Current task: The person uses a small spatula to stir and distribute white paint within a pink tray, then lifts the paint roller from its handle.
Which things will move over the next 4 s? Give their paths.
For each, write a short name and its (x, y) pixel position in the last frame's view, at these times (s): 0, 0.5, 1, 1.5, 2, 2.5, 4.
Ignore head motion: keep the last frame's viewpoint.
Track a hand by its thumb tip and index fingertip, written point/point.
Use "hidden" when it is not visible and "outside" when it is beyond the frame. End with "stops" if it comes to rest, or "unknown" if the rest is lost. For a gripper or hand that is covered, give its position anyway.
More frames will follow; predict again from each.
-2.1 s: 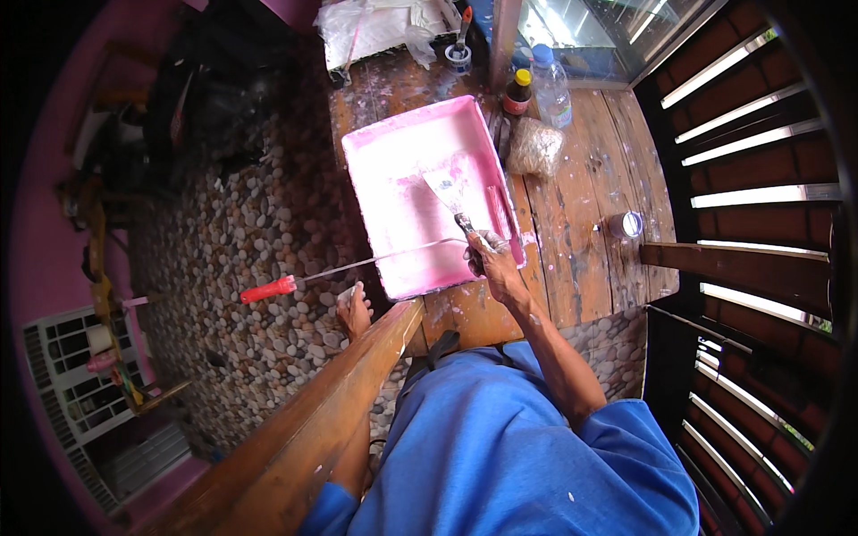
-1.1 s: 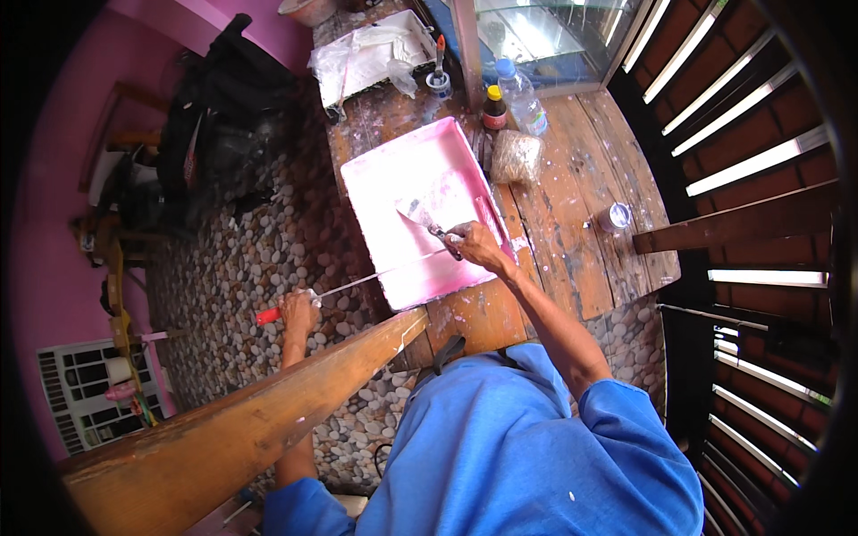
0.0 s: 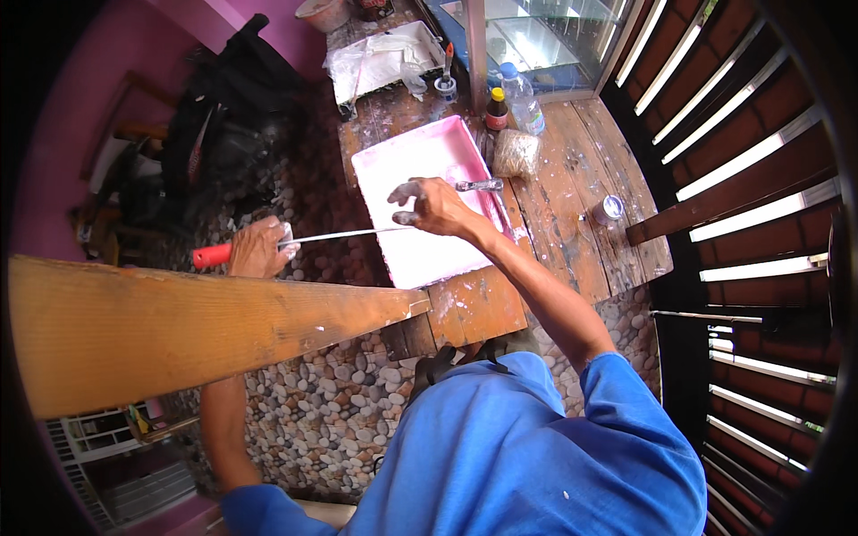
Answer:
small metal spatula: (464, 186) (464, 186) (464, 186) (471, 186) (470, 187) (433, 206) (437, 210)
red-handled paint roller: (351, 233) (341, 163) (471, 139) (611, 209) (623, 292) (586, 287) (552, 268)
left hand: (294, 251)/(288, 241) (323, 165)/(329, 136) (419, 365)/(408, 356) (491, 182)/(495, 195) (489, 178)/(496, 198) (439, 215)/(440, 225) (451, 215)/(450, 218)
right hand: (399, 218)/(396, 201) (349, 178)/(355, 166) (454, 118)/(457, 131) (690, 142)/(637, 207) (687, 336)/(671, 337) (652, 376)/(643, 355) (609, 348)/(607, 322)

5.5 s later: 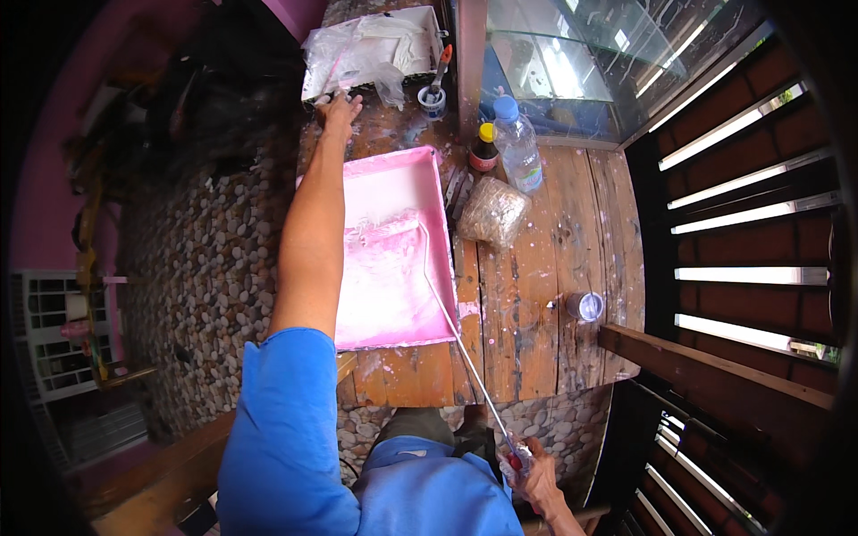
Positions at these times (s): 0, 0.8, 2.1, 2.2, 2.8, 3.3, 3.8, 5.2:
pink paint tray: (383, 251) (377, 250) (383, 248) (388, 248) (408, 253) (416, 256) (422, 254) (459, 432)
red-handled paint roller: (461, 346) (467, 321) (479, 305) (485, 302) (509, 312) (521, 326) (520, 336) (560, 464)
left hand: (342, 90)/(339, 93) (389, 321)/(394, 320) (399, 326)/(401, 321) (410, 325)/(412, 319) (360, 353)/(390, 338) (369, 332)/(380, 316) (372, 289)/(384, 280) (436, 491)/(436, 469)
right hand: (502, 461)/(508, 437) (528, 425)/(531, 409) (561, 389)/(562, 372) (569, 387)/(568, 370) (590, 395)/(592, 377) (599, 422)/(602, 401) (589, 437)/(592, 418) (649, 514)/(652, 496)

